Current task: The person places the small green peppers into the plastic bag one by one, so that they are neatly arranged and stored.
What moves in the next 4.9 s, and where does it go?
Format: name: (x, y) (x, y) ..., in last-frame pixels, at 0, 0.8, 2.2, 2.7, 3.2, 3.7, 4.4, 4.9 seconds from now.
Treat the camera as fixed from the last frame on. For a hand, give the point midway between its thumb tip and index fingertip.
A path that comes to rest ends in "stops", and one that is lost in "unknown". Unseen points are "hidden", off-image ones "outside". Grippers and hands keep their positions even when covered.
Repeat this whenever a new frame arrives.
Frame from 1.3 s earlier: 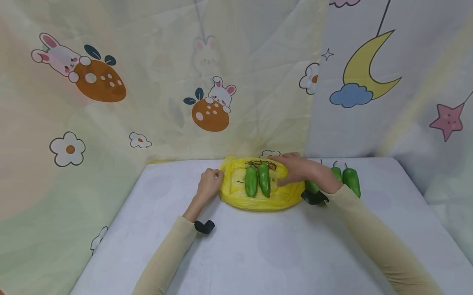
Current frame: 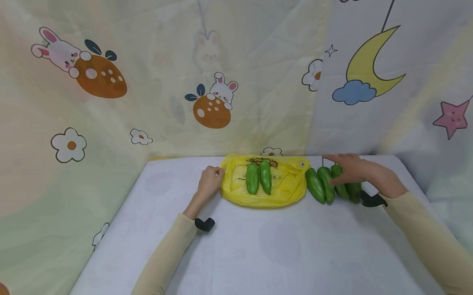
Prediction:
small green pepper: (353, 187) (353, 187) (354, 183) (354, 182) (356, 180) (353, 174) (329, 162) (307, 161)
right hand: (329, 172) (351, 178) (351, 183) (351, 181) (353, 179) (348, 174) (324, 163) (300, 164)

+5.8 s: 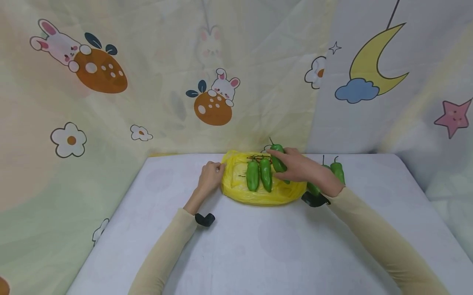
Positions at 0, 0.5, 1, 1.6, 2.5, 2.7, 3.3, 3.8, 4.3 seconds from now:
small green pepper: (280, 162) (282, 163) (280, 168) (278, 173) stops
right hand: (273, 164) (275, 164) (273, 168) (272, 172) (271, 170) (270, 170) (276, 170) (297, 168) (317, 167)

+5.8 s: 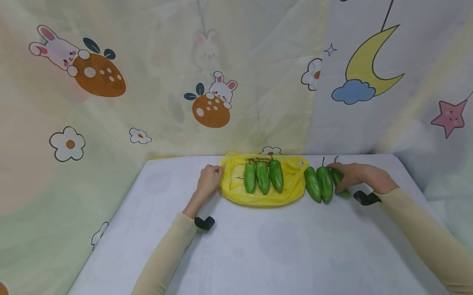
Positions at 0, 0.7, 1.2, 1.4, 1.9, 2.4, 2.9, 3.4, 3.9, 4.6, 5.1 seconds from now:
small green pepper: (339, 180) (342, 178) (342, 176) (341, 176) (337, 174) (335, 174) (329, 174) (325, 171) (314, 164) (291, 160) (274, 165)
right hand: (336, 180) (337, 179) (337, 177) (336, 176) (332, 174) (329, 173) (324, 173) (319, 170) (309, 164) (286, 159) (269, 164)

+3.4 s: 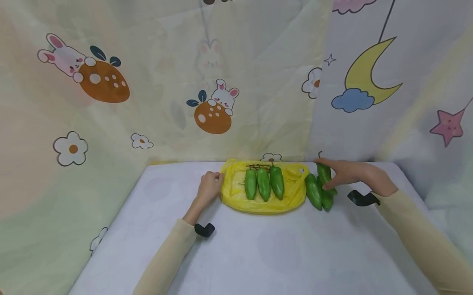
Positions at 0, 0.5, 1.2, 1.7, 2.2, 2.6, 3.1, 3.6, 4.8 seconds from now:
small green pepper: (325, 177) (314, 170) (292, 166) (275, 171) (262, 176) (257, 178) (256, 181) stops
small green pepper: (251, 184) (251, 184) (251, 184) (251, 184) (251, 184) (251, 184) (245, 184) (241, 182) (241, 182)
right hand: (320, 176) (309, 170) (287, 165) (269, 169) (257, 173) (252, 176) (252, 177) (253, 179) (268, 176)

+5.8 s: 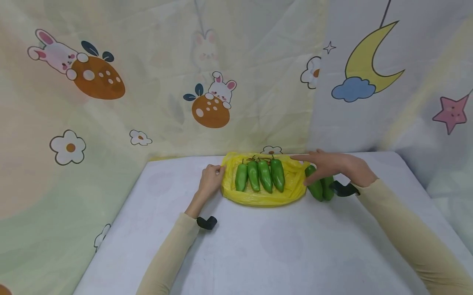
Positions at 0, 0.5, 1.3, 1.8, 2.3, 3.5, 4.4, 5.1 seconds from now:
small green pepper: (327, 184) (327, 184) (326, 183) (327, 184) (329, 183) (333, 182) (329, 169) (299, 162)
right hand: (300, 172) (314, 171) (321, 180) (322, 181) (325, 182) (327, 180) (322, 165) (294, 158)

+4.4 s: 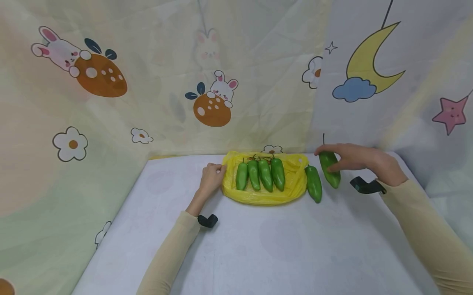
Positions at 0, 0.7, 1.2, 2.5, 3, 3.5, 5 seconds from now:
small green pepper: (330, 168) (301, 160) (276, 168) (259, 172) stops
right hand: (323, 164) (295, 157) (272, 164) (253, 167) (255, 166) (258, 166) (279, 164)

